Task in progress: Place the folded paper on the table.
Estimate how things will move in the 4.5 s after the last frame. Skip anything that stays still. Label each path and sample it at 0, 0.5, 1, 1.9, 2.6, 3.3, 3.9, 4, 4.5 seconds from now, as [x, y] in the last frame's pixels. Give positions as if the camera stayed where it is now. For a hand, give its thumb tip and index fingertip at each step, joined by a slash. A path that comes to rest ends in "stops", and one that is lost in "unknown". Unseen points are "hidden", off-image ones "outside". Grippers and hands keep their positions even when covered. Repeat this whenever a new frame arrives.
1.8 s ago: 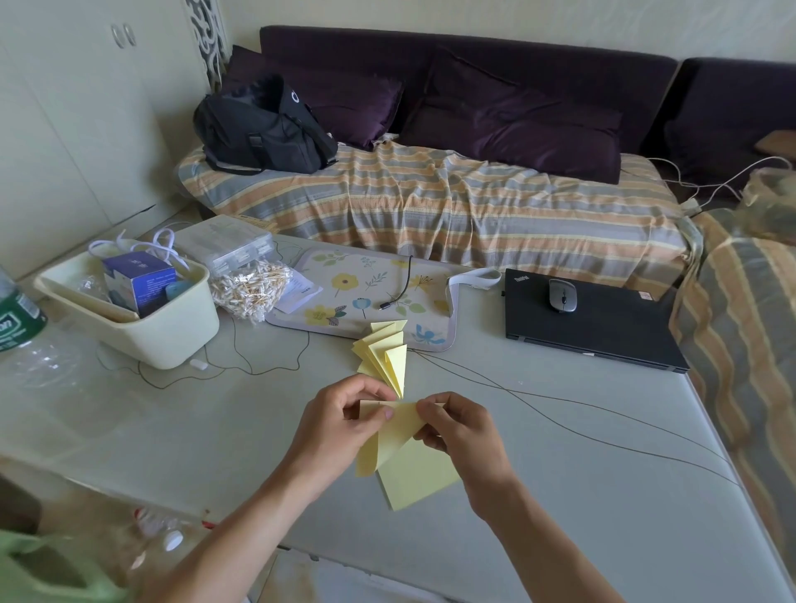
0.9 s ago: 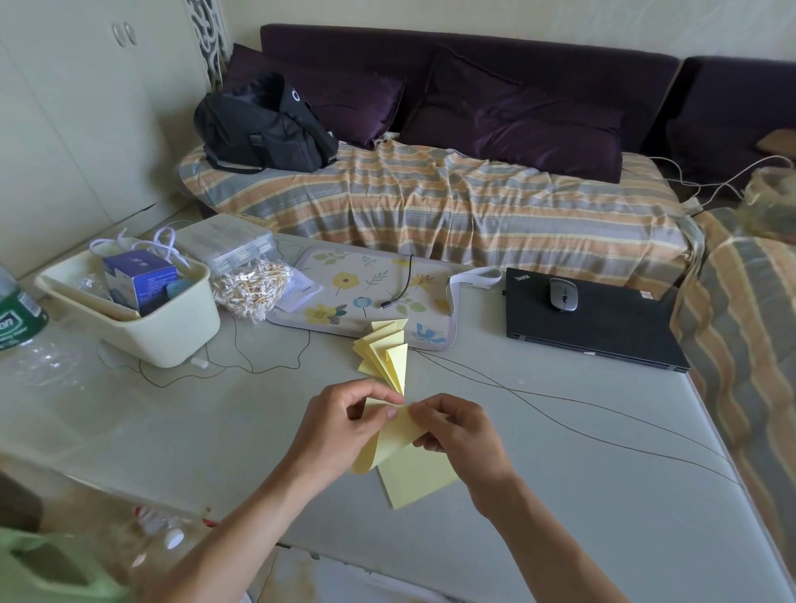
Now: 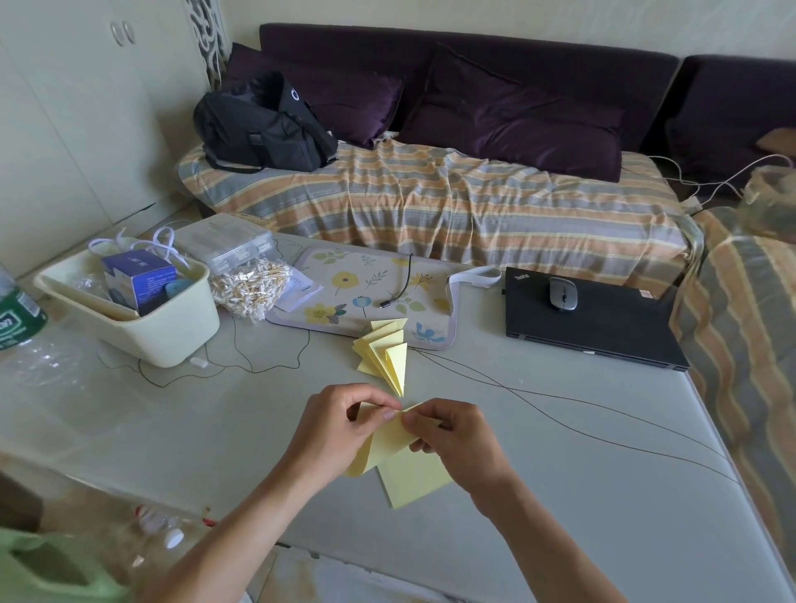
yellow folded paper sheet: [383, 436] [384, 437] [385, 440] [383, 450] [383, 459] [385, 461] [397, 453] [399, 454] [393, 472]
left hand: [394, 405]/[399, 408] [386, 411]/[393, 411] [389, 413]/[390, 415] [385, 420]/[391, 433] [388, 424]/[392, 437] [388, 425]/[392, 437] [393, 422]/[395, 428] [392, 425]/[397, 432] [390, 409]/[390, 418]
right hand: [406, 415]/[402, 426] [414, 414]/[410, 420] [417, 410]/[413, 415] [416, 404]/[408, 419] [411, 415]/[408, 431] [406, 420]/[409, 438] [403, 418]/[402, 431] [404, 421]/[402, 434] [389, 437]/[393, 451]

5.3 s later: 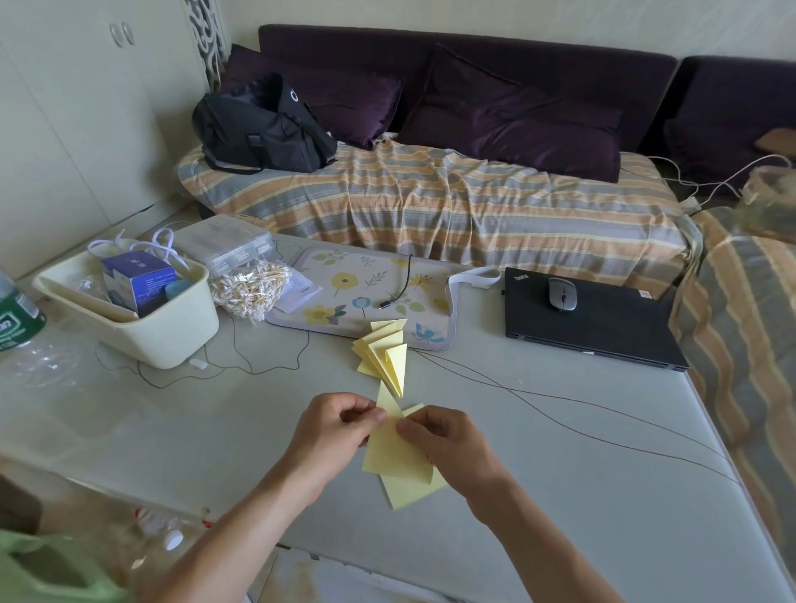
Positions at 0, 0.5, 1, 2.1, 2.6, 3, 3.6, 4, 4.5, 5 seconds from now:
yellow folded paper sheet: [394, 445] [385, 433] [383, 444] [392, 450] [399, 429] [399, 426] [404, 433] [393, 436] [399, 450] [407, 452]
left hand: [381, 411]/[383, 419] [367, 398]/[369, 404] [371, 416]/[345, 380] [380, 413]/[381, 419] [373, 417]/[374, 403] [361, 415]/[372, 404] [379, 401]/[379, 411] [372, 404]/[366, 402] [381, 405]/[381, 409] [406, 428]/[394, 429]
right hand: [400, 421]/[400, 437] [402, 421]/[402, 435] [411, 432]/[409, 442] [395, 443]/[401, 449] [417, 423]/[412, 412] [421, 420]/[401, 409] [426, 421]/[402, 415] [430, 424]/[404, 418] [398, 421]/[399, 437] [406, 414]/[406, 429]

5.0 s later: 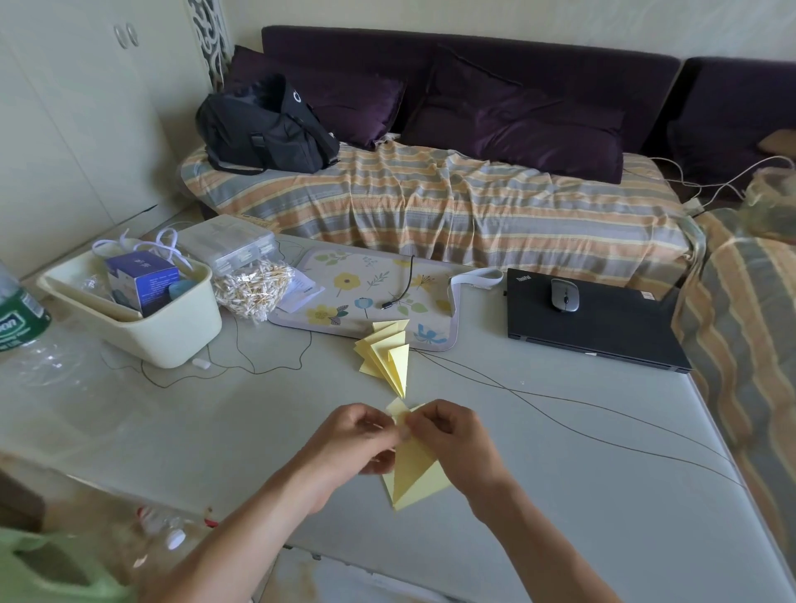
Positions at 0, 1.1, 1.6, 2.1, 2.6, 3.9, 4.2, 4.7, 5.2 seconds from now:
yellow folded paper sheet: [409, 453] [414, 441] [399, 467] [389, 446] [399, 463] [403, 462] [402, 460] [401, 462] [388, 450]
left hand: [408, 428]/[396, 430] [405, 430]/[395, 447] [398, 413]/[395, 428] [375, 401]/[373, 414] [386, 416]/[390, 422] [389, 414]/[375, 411] [390, 415]/[387, 415] [391, 414]/[395, 423] [372, 401]/[375, 411]
right hand: [408, 414]/[409, 429] [420, 406]/[419, 423] [394, 422]/[400, 445] [398, 438]/[397, 451] [397, 427]/[401, 441] [401, 420]/[402, 430] [399, 422]/[400, 431] [397, 420]/[399, 432] [400, 427]/[401, 441]

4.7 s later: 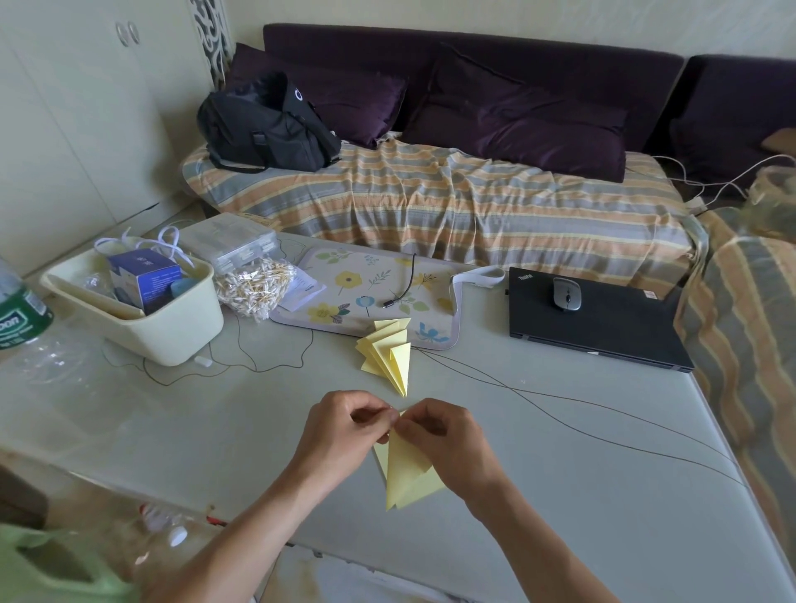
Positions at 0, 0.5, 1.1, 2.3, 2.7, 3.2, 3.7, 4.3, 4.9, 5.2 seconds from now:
yellow folded paper sheet: [403, 460] [390, 448] [395, 439] [393, 469] [401, 458] [396, 470] [401, 476] [409, 470] [386, 447] [383, 464]
left hand: [393, 413]/[397, 422] [374, 399]/[377, 410] [383, 431]/[385, 408] [402, 432]/[387, 438] [400, 424]/[393, 424] [387, 421]/[393, 428] [376, 423]/[383, 431] [389, 429]/[397, 427] [370, 405]/[372, 406] [384, 416]/[385, 417]
right hand: [399, 419]/[401, 430] [402, 426]/[403, 440] [415, 420]/[408, 429] [400, 423]/[402, 433] [409, 419]/[403, 430] [409, 422]/[407, 428] [397, 424]/[396, 432] [399, 434]/[406, 427] [410, 428]/[406, 442] [408, 428]/[402, 442]

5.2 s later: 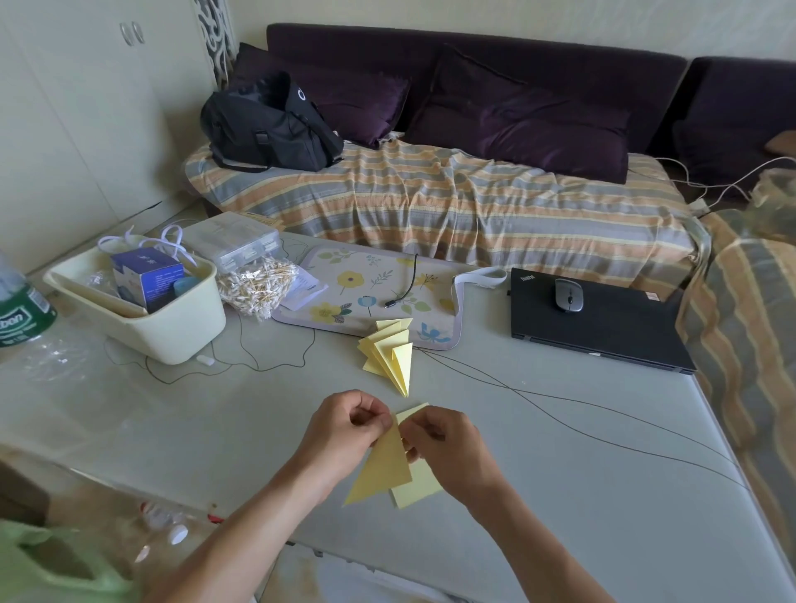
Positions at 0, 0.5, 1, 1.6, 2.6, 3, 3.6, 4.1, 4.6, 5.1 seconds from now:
yellow folded paper sheet: [384, 464] [395, 445] [401, 451] [387, 469] [383, 465] [382, 466] [392, 457] [390, 460] [395, 454] [394, 454]
left hand: [386, 415]/[387, 416] [396, 423]/[394, 428] [402, 444]/[392, 448] [396, 433]/[395, 441] [392, 433]/[395, 439] [398, 432]/[392, 437] [394, 431]/[392, 436] [394, 442]/[394, 440] [397, 435]/[392, 437] [400, 432]/[393, 434]

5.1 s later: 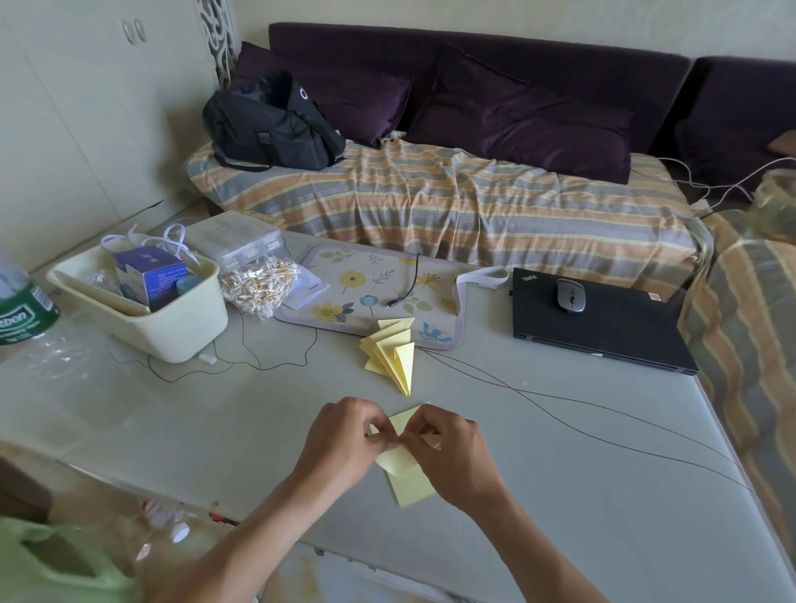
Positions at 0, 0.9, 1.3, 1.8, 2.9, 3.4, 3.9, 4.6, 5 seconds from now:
yellow folded paper sheet: [397, 454] [406, 455] [403, 446] [403, 438] [403, 450] [400, 448] [397, 451] stops
left hand: [402, 432]/[396, 433] [395, 435]/[393, 436] [390, 428]/[388, 429] [388, 424]/[387, 429] [391, 429]/[384, 434] [383, 427]/[378, 430] [381, 430]/[382, 433] [394, 426]/[391, 429] [397, 429]/[392, 431]

